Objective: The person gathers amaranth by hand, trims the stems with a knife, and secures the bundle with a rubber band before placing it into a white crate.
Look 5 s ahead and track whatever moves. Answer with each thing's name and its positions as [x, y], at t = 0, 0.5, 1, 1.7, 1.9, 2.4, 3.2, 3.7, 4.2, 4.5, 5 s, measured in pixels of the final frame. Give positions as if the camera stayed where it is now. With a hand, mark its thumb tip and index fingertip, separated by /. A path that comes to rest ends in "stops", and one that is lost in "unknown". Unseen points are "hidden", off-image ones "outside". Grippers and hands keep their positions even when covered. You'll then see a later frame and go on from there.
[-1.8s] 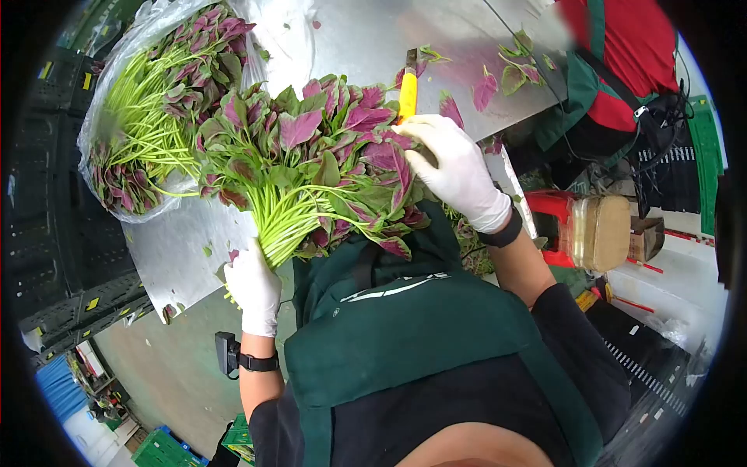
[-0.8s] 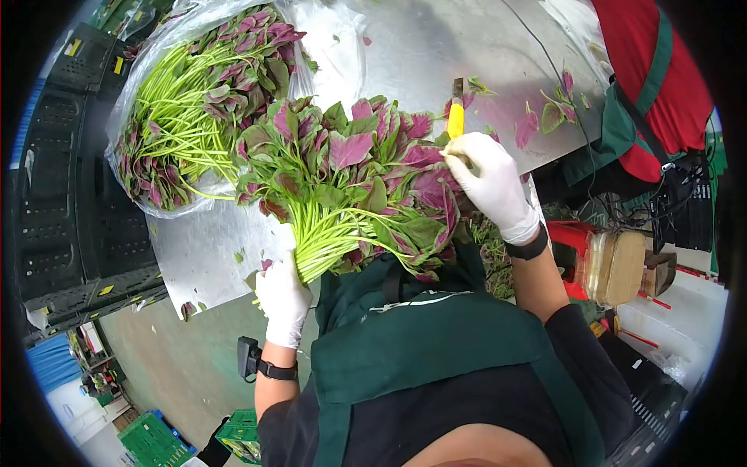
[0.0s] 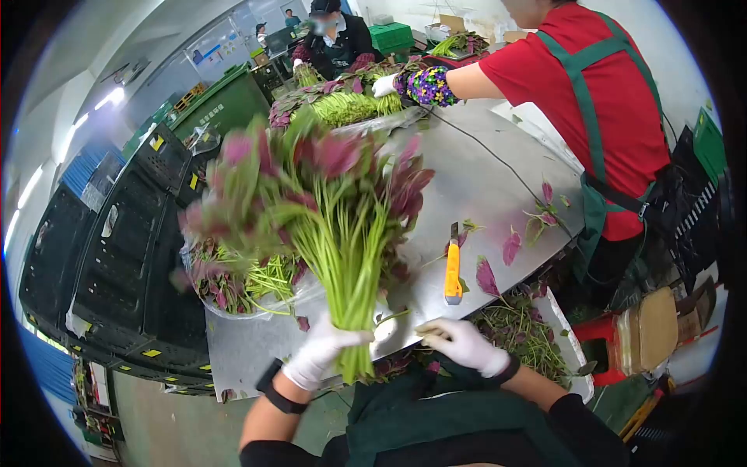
bunch of red-green amaranth: [329, 228] [376, 297] [377, 295] [377, 294] [379, 294] [379, 293] [387, 303] stops
left hand: [372, 338]/[372, 308] [404, 372]/[413, 359] [405, 373]/[413, 361] [407, 372]/[411, 360] [408, 373]/[412, 359] [409, 373]/[412, 357] [403, 382]/[403, 369] [402, 381]/[401, 368] [403, 380]/[399, 368] [402, 379]/[398, 365] [392, 378]/[390, 361]
right hand: [428, 338]/[421, 330] [395, 349]/[407, 348] [395, 354]/[409, 349] [393, 355]/[416, 349] [394, 355]/[416, 350] [395, 354]/[409, 343] [414, 358]/[424, 355] [401, 311]/[398, 297] [414, 312]/[418, 305] [423, 295]/[422, 279] [438, 295]/[438, 279]

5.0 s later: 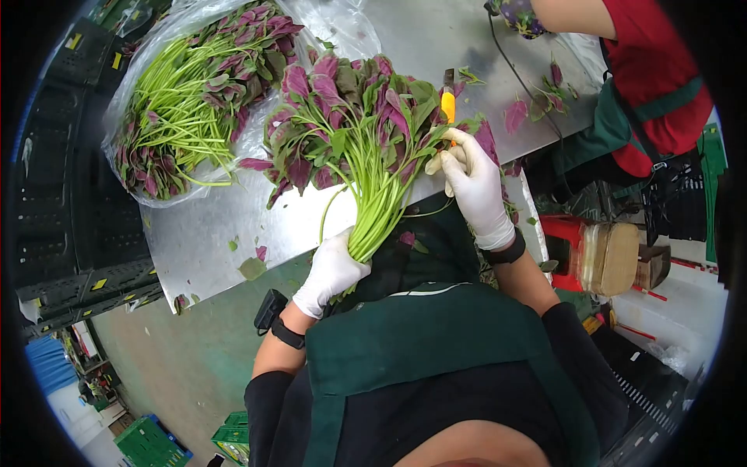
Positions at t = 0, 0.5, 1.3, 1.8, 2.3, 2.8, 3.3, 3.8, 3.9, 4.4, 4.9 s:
right hand: [442, 156]/[441, 135] [449, 162]/[436, 149] [495, 121]/[490, 96] [356, 156]/[344, 126] [406, 123]/[408, 113] [345, 191]/[322, 168] [359, 165]/[342, 142] [349, 148]/[336, 124] [361, 134]/[353, 113] [364, 123]/[372, 112] [415, 125]/[412, 126]

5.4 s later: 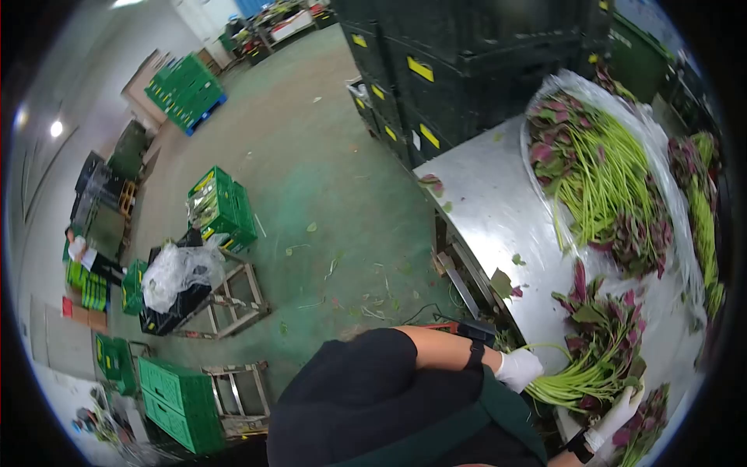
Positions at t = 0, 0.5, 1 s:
right hand: [630, 386]/[639, 376] [635, 380]/[640, 370] [628, 408]/[631, 396]

